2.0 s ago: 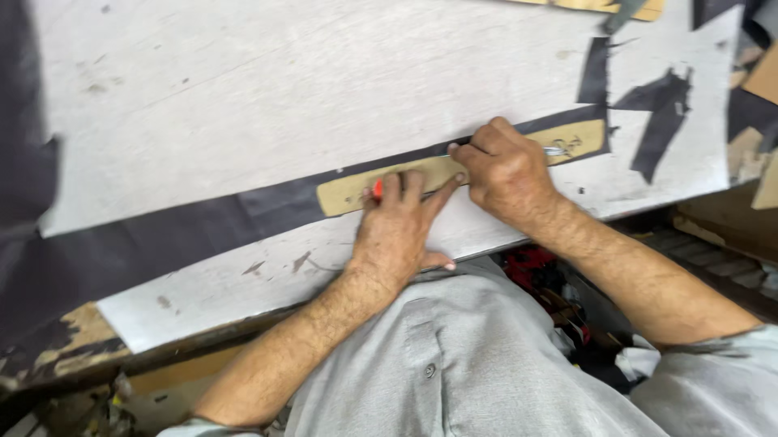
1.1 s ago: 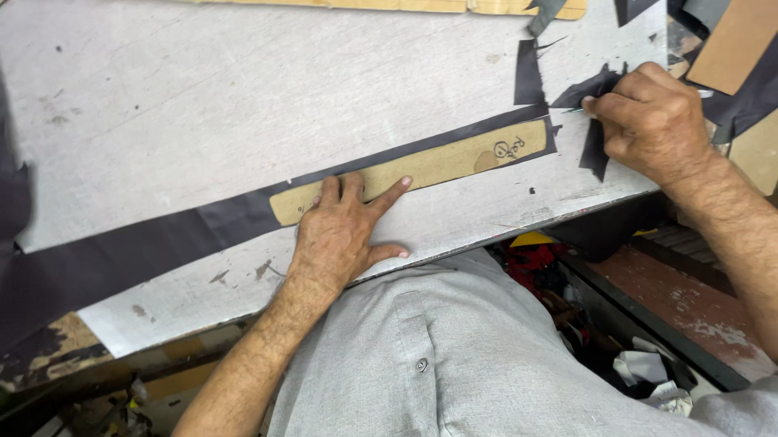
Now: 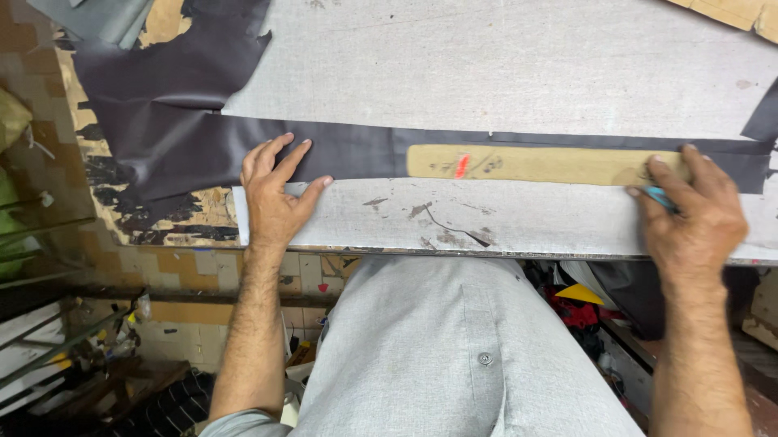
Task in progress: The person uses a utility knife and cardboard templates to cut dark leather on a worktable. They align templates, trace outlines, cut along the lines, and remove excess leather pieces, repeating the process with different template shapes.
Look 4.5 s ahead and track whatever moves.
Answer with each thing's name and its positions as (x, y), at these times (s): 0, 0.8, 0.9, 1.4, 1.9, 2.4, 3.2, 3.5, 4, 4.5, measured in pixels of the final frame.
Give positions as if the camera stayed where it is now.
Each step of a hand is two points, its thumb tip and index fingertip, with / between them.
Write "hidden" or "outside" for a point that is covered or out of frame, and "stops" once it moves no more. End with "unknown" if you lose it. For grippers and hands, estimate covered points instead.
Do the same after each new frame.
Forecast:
blue utility knife: (658, 197) outside outside outside (673, 196) (592, 192) (583, 195) (587, 195) (584, 191) hidden
long narrow cardboard template: (545, 165) (433, 160) (431, 161) (451, 165) (475, 165) (471, 161) (455, 163) (461, 163) (466, 159) (462, 153)
dark leather sheet with a long strip: (261, 148) (227, 148) (228, 147) (243, 150) (236, 155) stops
left hand: (331, 183)/(308, 148) (326, 187)/(310, 156) (324, 186)/(309, 156) (345, 183)/(345, 161) (358, 183)/(357, 158) (348, 179)/(348, 155) (339, 178)/(342, 157) (337, 177)/(341, 158) (329, 172)/(338, 153) (336, 170)/(341, 154)
right hand: (632, 189)/(654, 170) (750, 173)/(763, 177) (761, 175)/(766, 179) outside (637, 183)/(661, 175) (585, 176)/(592, 168) (581, 186)/(590, 174) (582, 180)/(587, 172) (588, 182)/(581, 175) unknown

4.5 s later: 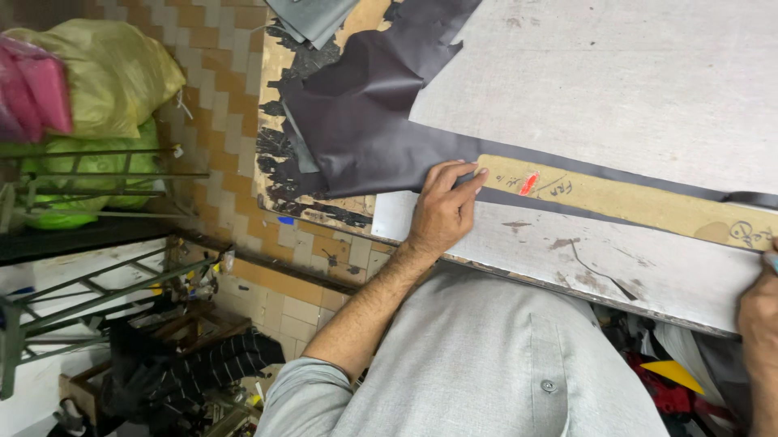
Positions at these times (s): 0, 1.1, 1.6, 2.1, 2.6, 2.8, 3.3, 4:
blue utility knife: hidden (768, 271) (767, 270) (765, 275) (765, 275) (764, 275) (759, 272) (747, 268)
long narrow cardboard template: (626, 202) (610, 201) (612, 203) (611, 204) (611, 206) (608, 206) (603, 205) (599, 202)
left hand: (474, 190)/(484, 175) (462, 189)/(472, 176) (464, 190)/(474, 178) (463, 191)/(473, 179) (463, 192)/(472, 180) (463, 192)/(472, 180) (460, 191)/(469, 179) (455, 190)/(465, 176)

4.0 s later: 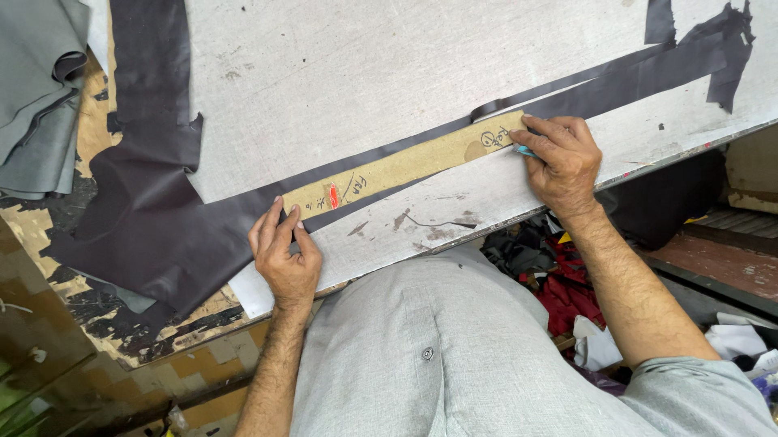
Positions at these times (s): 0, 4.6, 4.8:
blue utility knife: (521, 149) hidden (671, 152)
long narrow cardboard template: (405, 165) (427, 167) (427, 167)
left hand: (297, 225)/(297, 209) (291, 237)/(285, 224) (404, 236)/(383, 183)
right hand: (524, 140)/(516, 132) outside (679, 86)/(698, 60)

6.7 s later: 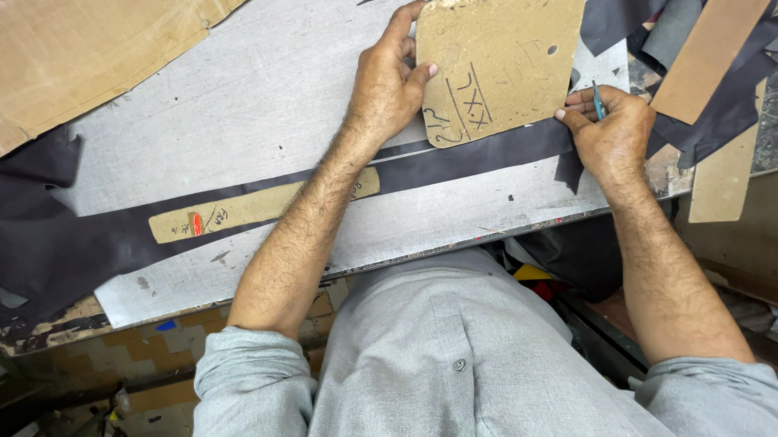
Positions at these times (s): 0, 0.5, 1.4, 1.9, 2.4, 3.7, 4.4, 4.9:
blue utility knife: (598, 102) (596, 100) (490, 144) (477, 129) (464, 129) (368, 88) (289, 80) (327, 62)
squarish cardboard template marked XXL: (496, 63) (487, 69) (441, 61) (425, 64) (412, 70) (285, 99) (247, 121) (235, 73)
left hand: (432, 63)/(424, 2) (424, 76)/(412, 23) (389, 113)/(367, 98) (382, 146)/(339, 122) (347, 128)/(340, 114) (349, 194)/(338, 187) (351, 190)/(337, 184) (337, 203)/(333, 198)
right hand: (562, 111)/(571, 104) (562, 110)/(570, 104) (451, 156)/(486, 113) (434, 151)/(475, 104) (437, 151)/(471, 98) (386, 86)/(323, 19) (307, 58)/(243, 37) (323, 109)/(316, 76)

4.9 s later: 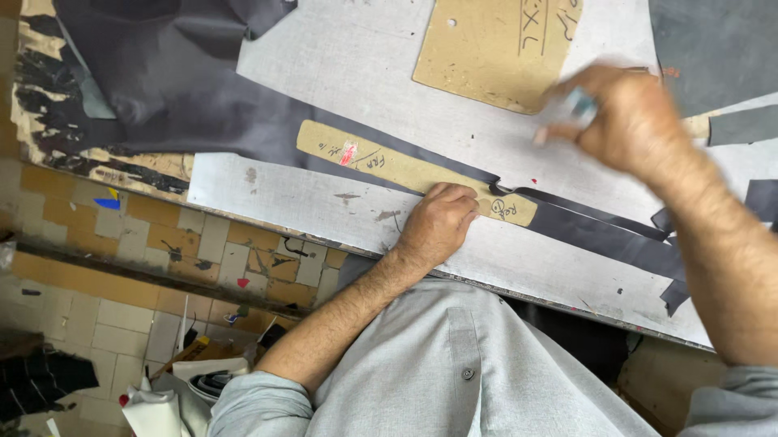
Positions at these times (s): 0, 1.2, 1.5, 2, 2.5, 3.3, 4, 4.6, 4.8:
blue utility knife: (581, 106) (521, 244) (521, 241) (521, 242) (524, 242) (506, 225) (489, 208) (534, 213) (509, 237)
long narrow cardboard template: (413, 172) (418, 181) (419, 179) (419, 180) (423, 180) (432, 184) (408, 185) (418, 183) (421, 182)
left hand: (475, 216)/(474, 209) (294, 163)/(296, 150) (293, 159)/(295, 148) (291, 160)/(295, 147) (303, 166)/(303, 149) (353, 249)/(352, 180) (347, 259)/(346, 185) (343, 238)/(340, 180) (318, 189)/(336, 167)
right hand: (542, 138)/(554, 107) (513, 222)/(524, 213) (515, 221)/(524, 212) (512, 222)/(523, 211) (517, 223)/(525, 216) (359, 158)/(346, 139) (438, 181)/(425, 167) (529, 221)/(537, 213) (503, 225)/(520, 212)

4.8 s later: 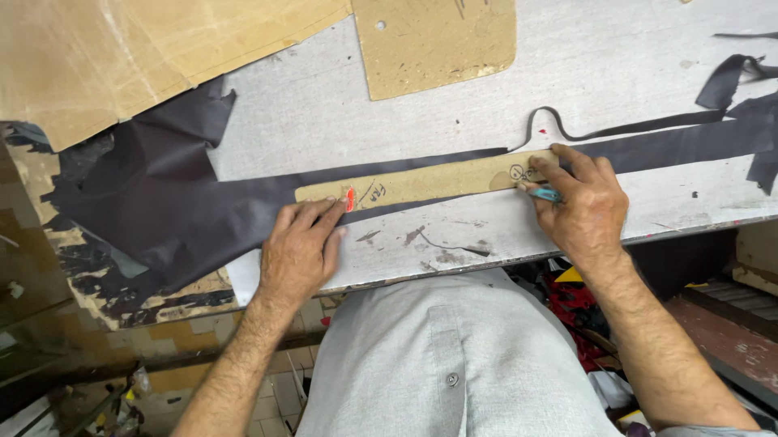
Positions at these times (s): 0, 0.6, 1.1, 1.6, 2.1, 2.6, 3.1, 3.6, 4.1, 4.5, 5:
blue utility knife: (542, 192) (346, 237) (311, 214) (319, 241) (434, 237) (548, 194) (535, 171) (405, 202) (426, 200) (595, 183) (625, 154)
long narrow cardboard template: (428, 183) (436, 180) (427, 182) (430, 184) (430, 186) (431, 181) (433, 180) (439, 177) (433, 181) (433, 181) (428, 199)
left hand: (339, 237)/(345, 208) (344, 175)/(365, 182) (325, 187)/(373, 186) (335, 190)/(370, 191) (336, 186)/(368, 192) (318, 191)/(362, 195) (323, 191)/(359, 189) (320, 180)/(359, 176) (317, 192)/(355, 184) (318, 184)/(353, 187) (396, 242)/(397, 201)
right hand: (531, 182)/(542, 162) (345, 252)/(345, 224) (308, 215)/(310, 192) (314, 244)/(317, 219) (425, 244)/(426, 219) (532, 183)/(542, 163) (524, 193)/(534, 170) (339, 213)/(335, 214) (372, 217)/(348, 206) (508, 185)/(498, 180) (601, 176)/(610, 152)

